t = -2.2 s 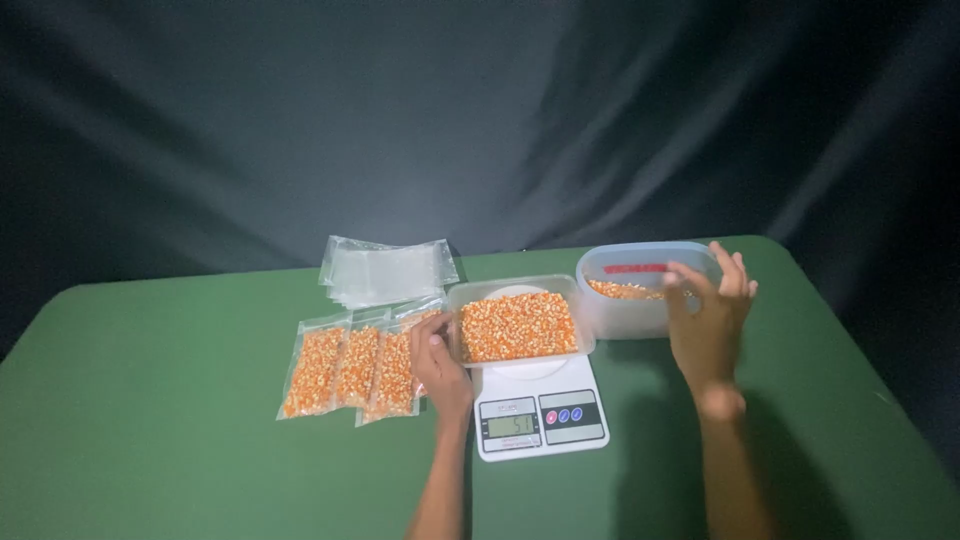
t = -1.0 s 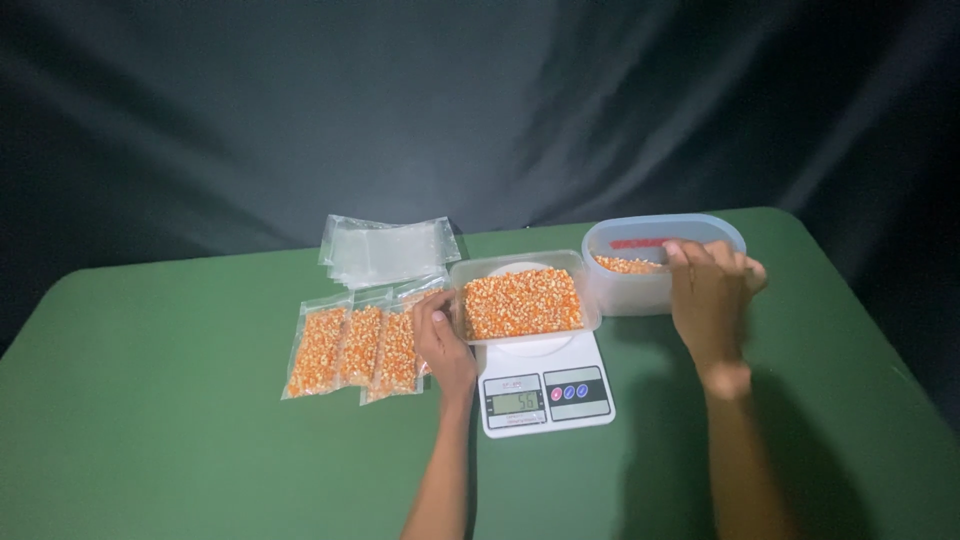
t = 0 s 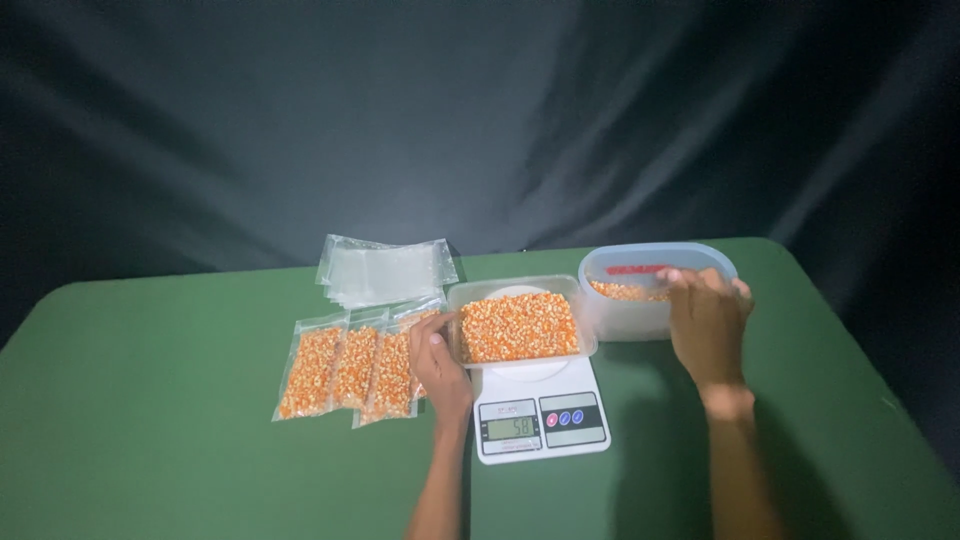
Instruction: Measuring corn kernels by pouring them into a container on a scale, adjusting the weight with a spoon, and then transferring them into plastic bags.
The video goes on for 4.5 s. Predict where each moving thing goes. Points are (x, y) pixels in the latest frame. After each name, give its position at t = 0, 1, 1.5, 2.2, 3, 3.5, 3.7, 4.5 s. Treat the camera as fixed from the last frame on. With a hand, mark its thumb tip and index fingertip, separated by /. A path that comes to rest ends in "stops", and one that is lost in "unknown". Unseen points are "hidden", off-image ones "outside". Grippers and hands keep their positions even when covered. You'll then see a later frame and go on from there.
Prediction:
clear plastic spoon: hidden hidden hidden hidden (660, 278) (625, 274) (606, 280) (603, 287)
left hand: (429, 333)/(454, 315) (432, 328)/(457, 312) (429, 330)/(457, 314) (429, 329)/(456, 314) (430, 329)/(456, 314) (418, 342)/(430, 314) (411, 341)/(425, 319) (438, 348)/(445, 329)
right hand: (671, 265)/(668, 289) (654, 273)/(661, 281) (666, 273)/(673, 303) (673, 272)/(657, 315) (749, 276)/(702, 277) (717, 273)/(675, 274) (696, 272)/(653, 273) (686, 278)/(645, 280)

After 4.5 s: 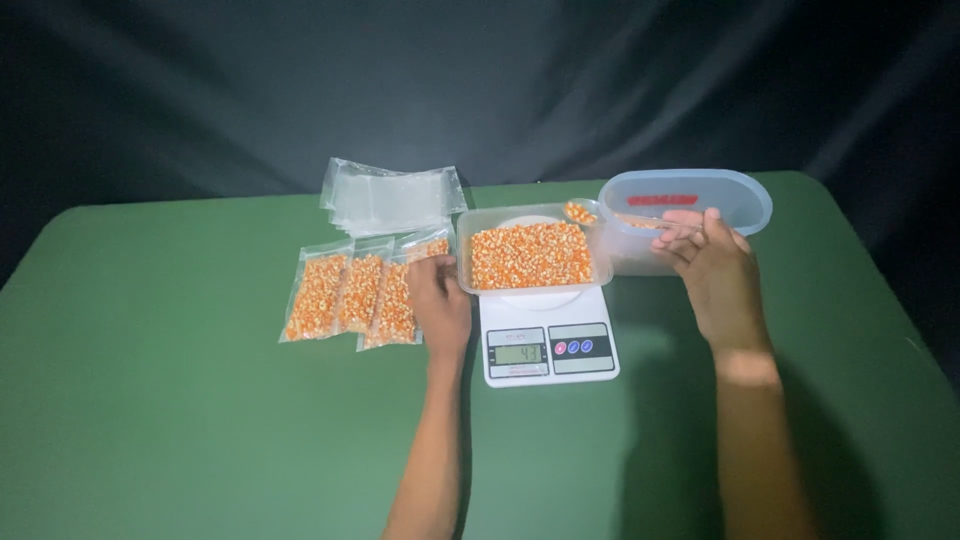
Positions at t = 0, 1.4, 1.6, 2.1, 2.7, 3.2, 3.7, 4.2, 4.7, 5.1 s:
right hand: (714, 208)/(669, 212) (706, 209)/(658, 212) (709, 208)/(659, 213) (694, 212)/(652, 221) (696, 211)/(655, 222) (705, 211)/(660, 220) (693, 212)/(655, 234) (697, 214)/(656, 225) (720, 212)/(674, 220) (714, 215)/(670, 220)

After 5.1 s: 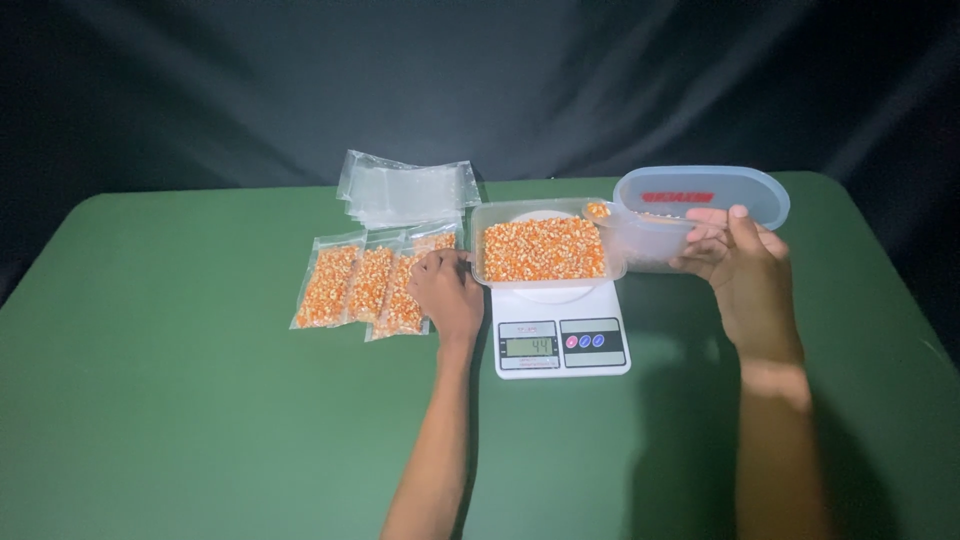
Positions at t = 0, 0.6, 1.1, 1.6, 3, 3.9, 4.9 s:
oval plastic tub with red label: (698, 216) (698, 216) (698, 216) (698, 216) (698, 216) (698, 216) (726, 210)
clear plastic spoon: (645, 218) (637, 221) (715, 206) hidden hidden hidden hidden
clear zip bag: hidden hidden hidden hidden (558, 214) (604, 278) (452, 287)
left hand: (458, 279)/(469, 259) (457, 275)/(470, 258) (445, 278)/(462, 259) (405, 162)/(308, 181) (604, 318)/(638, 255) (580, 333)/(596, 204) (480, 233)/(474, 248)
right hand: (734, 207)/(688, 213) (726, 211)/(681, 215) (819, 209)/(760, 209) (722, 228)/(864, 184) (612, 282)/(593, 291) (627, 267)/(620, 291) (617, 228)/(631, 214)

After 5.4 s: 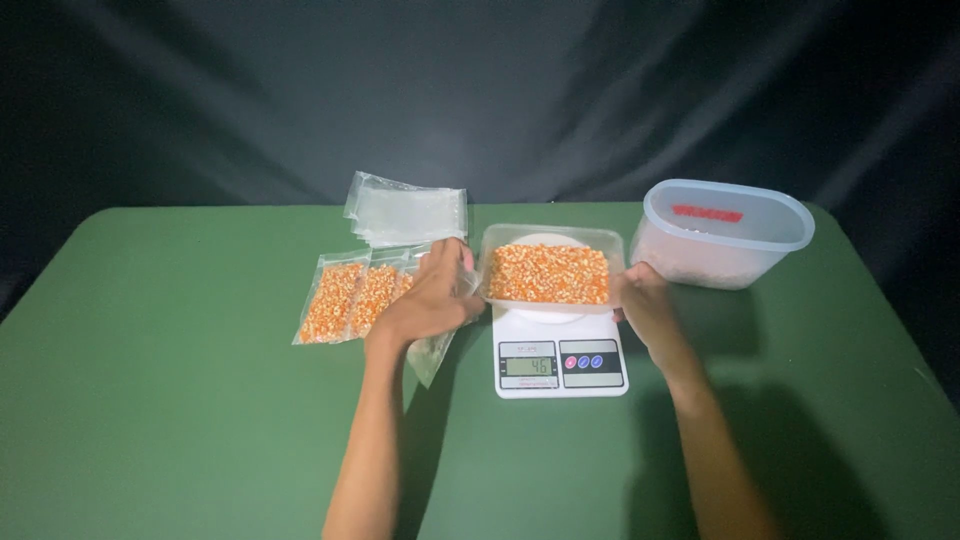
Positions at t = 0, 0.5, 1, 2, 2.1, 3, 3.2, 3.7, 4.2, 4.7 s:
clear rectangular plastic container: (552, 268) (606, 248) (625, 236) hidden hidden hidden hidden hidden hidden hidden
clear zip bag: (446, 322) (451, 308) (513, 287) (507, 303) (508, 302) (510, 300) stops
left hand: (483, 312)/(470, 278) (485, 306)/(477, 269) (535, 296)/(524, 257) (575, 298)/(566, 246) (573, 299)/(563, 256) (574, 297)/(564, 244) (573, 296)/(561, 253) stops
right hand: (606, 289)/(617, 294) (662, 261)/(681, 222) (691, 255)/(715, 187) (704, 260)/(726, 183) (706, 260)/(728, 182) (704, 260)/(729, 174) (706, 258)/(733, 170) (702, 255)/(733, 172) stops

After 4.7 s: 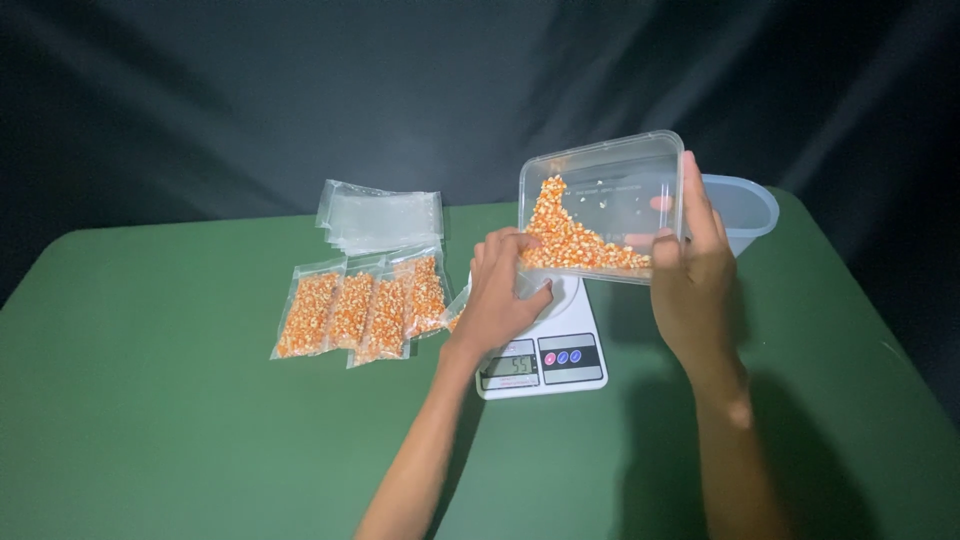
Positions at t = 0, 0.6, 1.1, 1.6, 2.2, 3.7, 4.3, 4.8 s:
clear zip bag: (489, 297) (491, 295) (492, 295) (494, 294) (496, 293) (504, 293) stops

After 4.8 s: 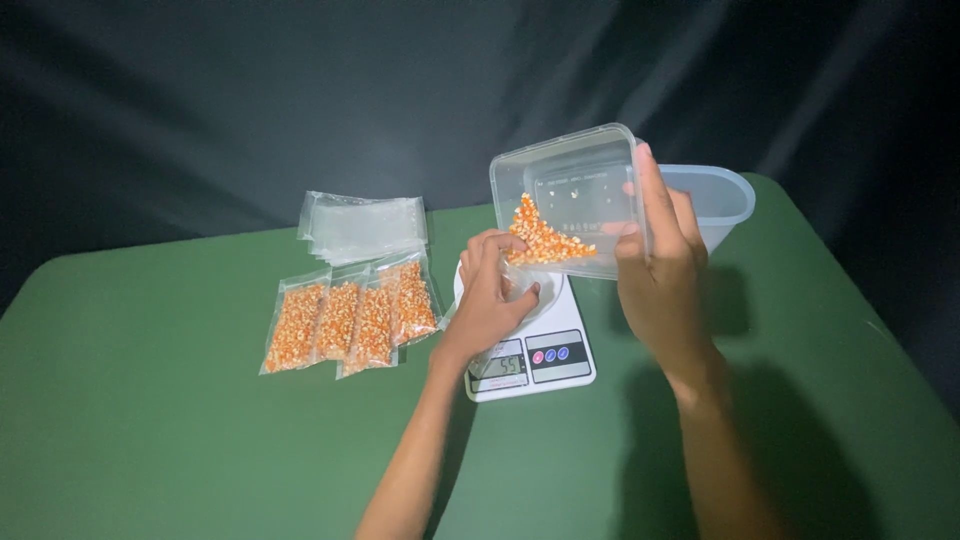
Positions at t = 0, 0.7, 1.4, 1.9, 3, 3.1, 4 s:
clear rectangular plastic container: (569, 201) (569, 203) (556, 199) (550, 194) (549, 194) (548, 194) (523, 214)
clear zip bag: (490, 295) (502, 294) (500, 287) (502, 286) (507, 286) (506, 286) (501, 276)
left hand: (541, 294)/(527, 253) (539, 295)/(523, 229) (538, 290)/(513, 229) (538, 287)/(516, 231) (541, 280)/(512, 225) (542, 280)/(514, 230) (533, 275)/(490, 217)
right hand: (630, 226)/(646, 153) (625, 224)/(639, 160) (607, 227)/(631, 156) (585, 245)/(625, 158) (581, 250)/(629, 155) (582, 251)/(627, 154) (560, 272)/(565, 220)

